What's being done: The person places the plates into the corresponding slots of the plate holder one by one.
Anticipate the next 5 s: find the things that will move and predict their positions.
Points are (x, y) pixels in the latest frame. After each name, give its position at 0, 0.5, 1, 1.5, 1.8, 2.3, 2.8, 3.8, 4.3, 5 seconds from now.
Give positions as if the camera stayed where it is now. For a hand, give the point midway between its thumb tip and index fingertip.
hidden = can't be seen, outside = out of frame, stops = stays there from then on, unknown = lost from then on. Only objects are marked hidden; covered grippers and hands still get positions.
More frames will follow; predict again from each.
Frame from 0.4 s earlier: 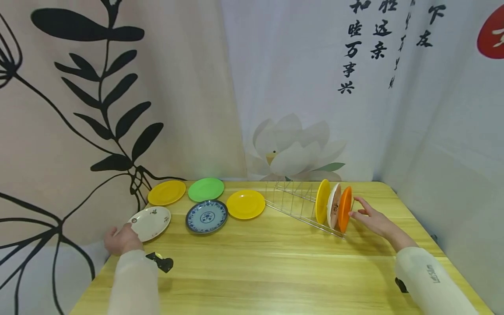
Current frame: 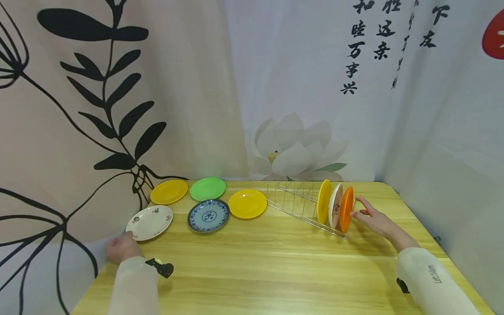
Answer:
white plate with small floral prints: (150, 223) (150, 222) (152, 219) (152, 218) (153, 218) (151, 219) (159, 203) (198, 177) (222, 171) (248, 169)
left hand: (119, 233) (126, 234) (131, 232) (139, 229) (137, 230) (136, 229) (141, 213) (178, 183) (200, 174) (227, 168)

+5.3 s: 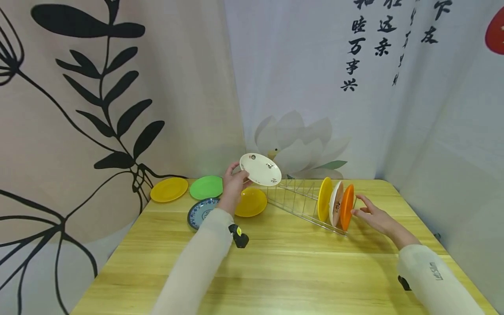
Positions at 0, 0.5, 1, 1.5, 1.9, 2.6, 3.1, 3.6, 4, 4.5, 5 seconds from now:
white plate with small floral prints: (261, 170) (277, 172) (292, 175) (305, 179) (309, 181) (314, 196) stops
left hand: (240, 167) (258, 168) (274, 169) (288, 171) (294, 171) (295, 180) (283, 180) (263, 179) (239, 180) (211, 182) (186, 190)

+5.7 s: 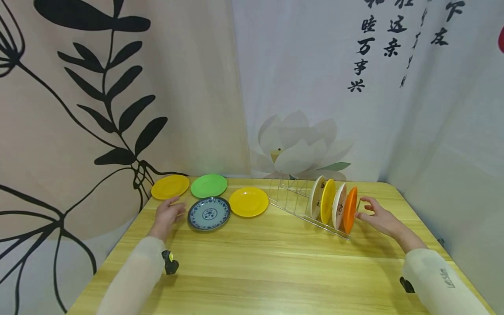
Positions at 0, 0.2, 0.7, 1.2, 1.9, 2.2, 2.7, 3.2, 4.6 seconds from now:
left hand: (177, 201) (178, 204) (181, 209) (182, 210) (185, 213) (185, 214) (186, 214) (184, 212) (183, 203)

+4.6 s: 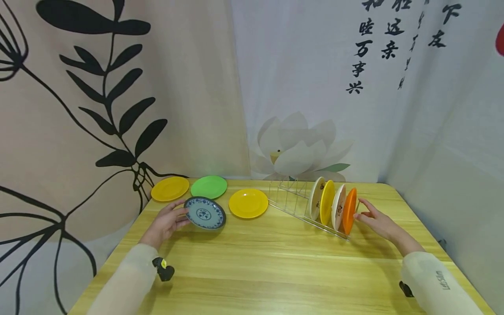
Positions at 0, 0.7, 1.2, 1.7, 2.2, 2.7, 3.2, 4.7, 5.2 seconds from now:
blue patterned plate: (205, 214) (212, 201) (218, 193) (223, 189) (232, 182) (244, 175) (256, 173) (288, 171) (296, 176)
left hand: (183, 204) (189, 193) (195, 185) (201, 182) (209, 175) (221, 168) (234, 164) (271, 162) (281, 165)

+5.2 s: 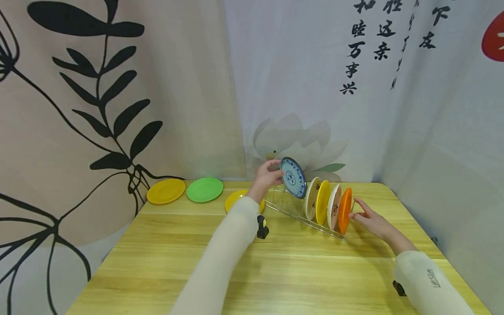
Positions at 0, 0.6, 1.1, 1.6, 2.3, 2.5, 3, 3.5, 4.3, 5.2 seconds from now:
blue patterned plate: (293, 178) (299, 184) (302, 195) stops
left hand: (278, 167) (287, 172) (283, 178) (267, 176) (235, 176) (226, 178) (215, 193) (219, 204) (222, 206) (225, 205)

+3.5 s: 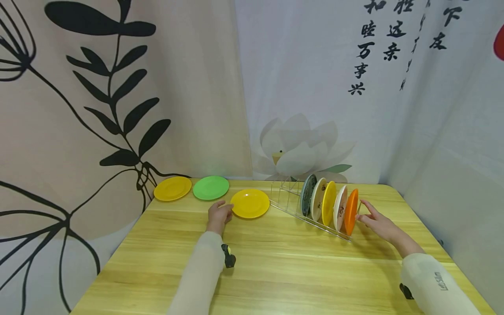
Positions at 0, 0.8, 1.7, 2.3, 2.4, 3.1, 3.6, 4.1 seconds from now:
yellow plastic plate: (250, 204) (249, 203) (249, 202) (249, 200) (250, 199) (247, 199) (245, 196) (243, 183)
left hand: (225, 203) (228, 205) (231, 203) (233, 200) (233, 200) (230, 195) (227, 192) (224, 182)

